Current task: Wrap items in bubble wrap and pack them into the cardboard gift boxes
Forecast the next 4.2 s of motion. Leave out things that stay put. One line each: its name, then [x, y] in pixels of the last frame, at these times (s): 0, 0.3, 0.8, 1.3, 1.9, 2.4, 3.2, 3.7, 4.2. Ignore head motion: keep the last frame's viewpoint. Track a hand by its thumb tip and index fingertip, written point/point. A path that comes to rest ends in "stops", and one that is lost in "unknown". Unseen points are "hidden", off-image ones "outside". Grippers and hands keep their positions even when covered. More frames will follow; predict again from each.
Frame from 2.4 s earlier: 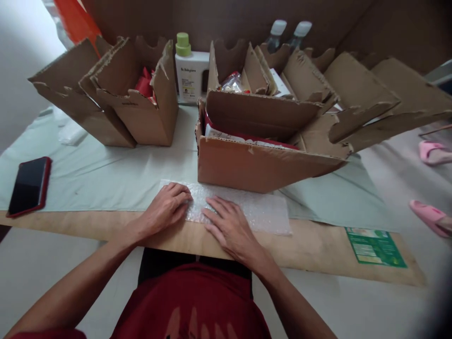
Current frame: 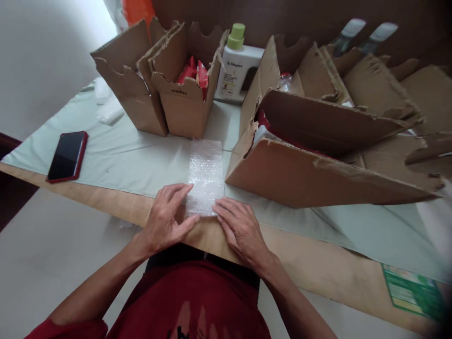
long bubble wrap strip: [206, 179] [203, 188] [204, 193] [204, 199] [209, 198] [230, 226] outside [291, 147] [292, 146]
cardboard box with white snack bag: [318, 160] [318, 160] [318, 160] [318, 160] [318, 160] [318, 160] [332, 160] [323, 163] [327, 165]
left hand: [196, 210]/[197, 187] [191, 208]/[197, 197] [192, 215]/[199, 208] [195, 213]/[197, 200] [190, 208]/[179, 186] [228, 226]/[219, 199] [305, 162]/[292, 149] [303, 162]/[289, 156] [299, 162]/[288, 155]
right hand: [220, 215]/[209, 209] [225, 211]/[218, 201] [218, 216]/[210, 208] [214, 214]/[207, 207] [216, 206]/[212, 195] [244, 239]/[230, 225] outside [322, 143]/[317, 148] [326, 145]/[324, 159]

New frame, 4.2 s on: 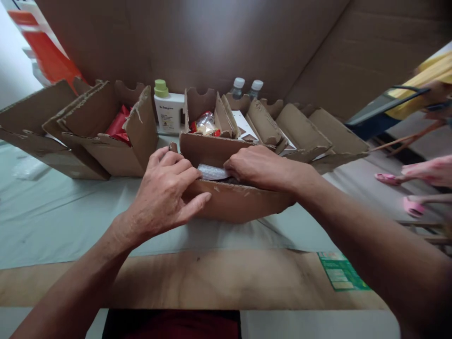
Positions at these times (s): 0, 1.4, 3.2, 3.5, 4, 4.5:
long bubble wrap strip: [213, 172] [217, 174] [131, 191] [130, 189] [133, 184] [148, 148]
cardboard box with white snack bag: [234, 186] [226, 191] [117, 203] [113, 201] [121, 190] [149, 157]
left hand: [206, 191]/[200, 186] [190, 226]/[178, 196] [157, 288]/[110, 256] [158, 283]/[115, 252] [162, 277]/[133, 243] [178, 223]/[159, 190]
right hand: [235, 168]/[236, 179] [248, 224]/[247, 205] [180, 179]/[187, 155] [177, 178]/[182, 152] [178, 178]/[177, 155] [194, 173]/[186, 172]

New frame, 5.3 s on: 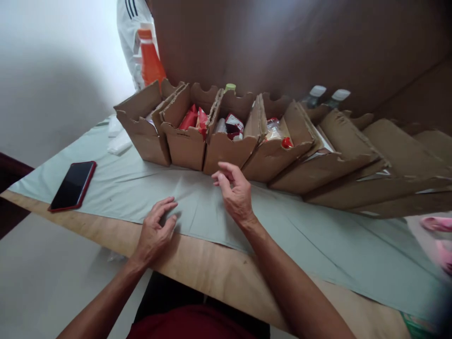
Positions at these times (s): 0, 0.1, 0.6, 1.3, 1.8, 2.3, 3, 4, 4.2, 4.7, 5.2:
cardboard box with red snack bags: [191, 130] [191, 130] [171, 155] [222, 230] [269, 189] [283, 197] [277, 196] [277, 196] [277, 196] [275, 196] [270, 183]
wide bubble wrap sheet: [119, 144] [119, 144] [119, 144] [119, 144] [119, 144] [119, 144] [119, 143] [147, 201] [208, 238] [230, 226] [254, 248]
left hand: [175, 213]/[179, 205] [175, 213]/[179, 204] [149, 202]/[142, 189] [172, 236]/[168, 209] [221, 205]/[217, 185] [221, 207]/[222, 184] [117, 156]/[115, 148] [127, 206]/[126, 207] [184, 235]/[182, 235] [212, 220]/[208, 224] [233, 236]/[226, 240]
right hand: [218, 174]/[215, 163] [203, 160]/[203, 139] [190, 175]/[179, 178] [251, 278]/[251, 250] [279, 222]/[281, 218] [277, 232]/[281, 235] [282, 242]/[281, 240] [284, 247]/[280, 239] [277, 263]/[275, 253] [277, 232]/[280, 232] [294, 248]/[284, 234]

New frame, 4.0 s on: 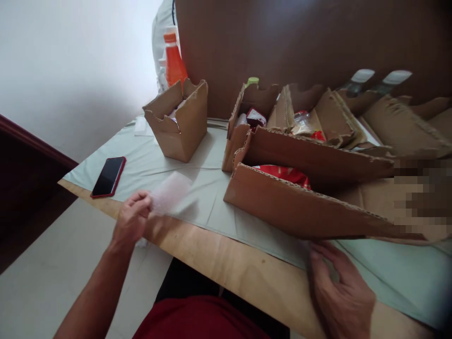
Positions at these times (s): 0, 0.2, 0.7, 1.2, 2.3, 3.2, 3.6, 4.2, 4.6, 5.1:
cardboard box with red snack bags: [311, 193] [311, 193] [304, 194] [297, 181] stops
wide bubble wrap sheet: [169, 193] [227, 232] [250, 222] [276, 247] [286, 268] [275, 253] [266, 248] [260, 248] [277, 238] [267, 241]
left hand: [153, 197]/[151, 197] [203, 226]/[201, 227] [232, 215]/[227, 219] [253, 232]/[245, 236] [229, 228]/[234, 217] [250, 243]/[248, 229] [248, 230]/[243, 222] [223, 220]/[230, 220] [223, 232]/[231, 240] [242, 238]/[252, 240]
right hand: [312, 251]/[307, 243] [303, 267]/[301, 257] [304, 235]/[307, 235] [324, 253]/[313, 237] [341, 284]/[299, 262] [297, 256]/[292, 239] [292, 267]/[290, 248] [301, 246]/[291, 240] [340, 279]/[327, 278] [266, 258]/[255, 244]

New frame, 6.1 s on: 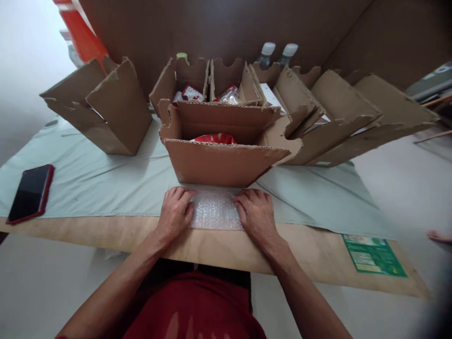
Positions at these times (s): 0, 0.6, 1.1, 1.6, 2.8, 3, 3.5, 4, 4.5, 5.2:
wide bubble wrap sheet: [215, 209] [217, 212] [214, 220] [207, 254] [199, 230] [197, 230] [201, 233] stops
left hand: [189, 201]/[197, 194] [193, 207]/[200, 203] [199, 218]/[199, 237] [184, 246]/[180, 252] [171, 218]/[163, 220] [172, 215]/[165, 218] [168, 214]/[172, 216] [164, 219]/[180, 219] [167, 217]/[180, 209] [157, 222]/[176, 209]
right hand: [238, 200]/[235, 202] [243, 202]/[236, 202] [224, 261]/[212, 266] [232, 244]/[226, 238] [233, 223]/[231, 223] [229, 220]/[227, 218] [239, 214]/[229, 216] [240, 213]/[228, 209] [235, 219]/[230, 208] [234, 211]/[229, 201]

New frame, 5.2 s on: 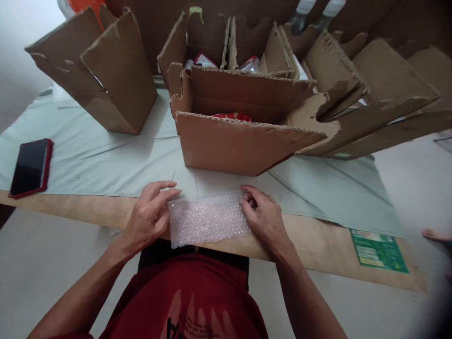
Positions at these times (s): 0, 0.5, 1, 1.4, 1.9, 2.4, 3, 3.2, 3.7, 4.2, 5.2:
wide bubble wrap sheet: [210, 218] [213, 218] [222, 216] [212, 226] [217, 229] [219, 230] [219, 216] [223, 215] [222, 215] [215, 205] [238, 220]
left hand: [164, 206]/[184, 193] [209, 223]/[215, 206] [203, 217]/[211, 201] [187, 215]/[197, 202] [188, 246]/[195, 223] [190, 258]/[198, 231] [202, 233]/[210, 226] [201, 224]/[209, 212] [208, 236]/[216, 220] [202, 210]/[202, 193] [226, 226]/[233, 227]
right hand: [244, 199]/[239, 188] [225, 209]/[217, 197] [243, 203]/[239, 190] [234, 190]/[230, 191] [249, 229]/[240, 206] [235, 259]/[216, 250] [233, 241]/[222, 234] [252, 239]/[254, 224] [234, 232]/[221, 228] [227, 220]/[220, 214] [235, 224]/[228, 211]

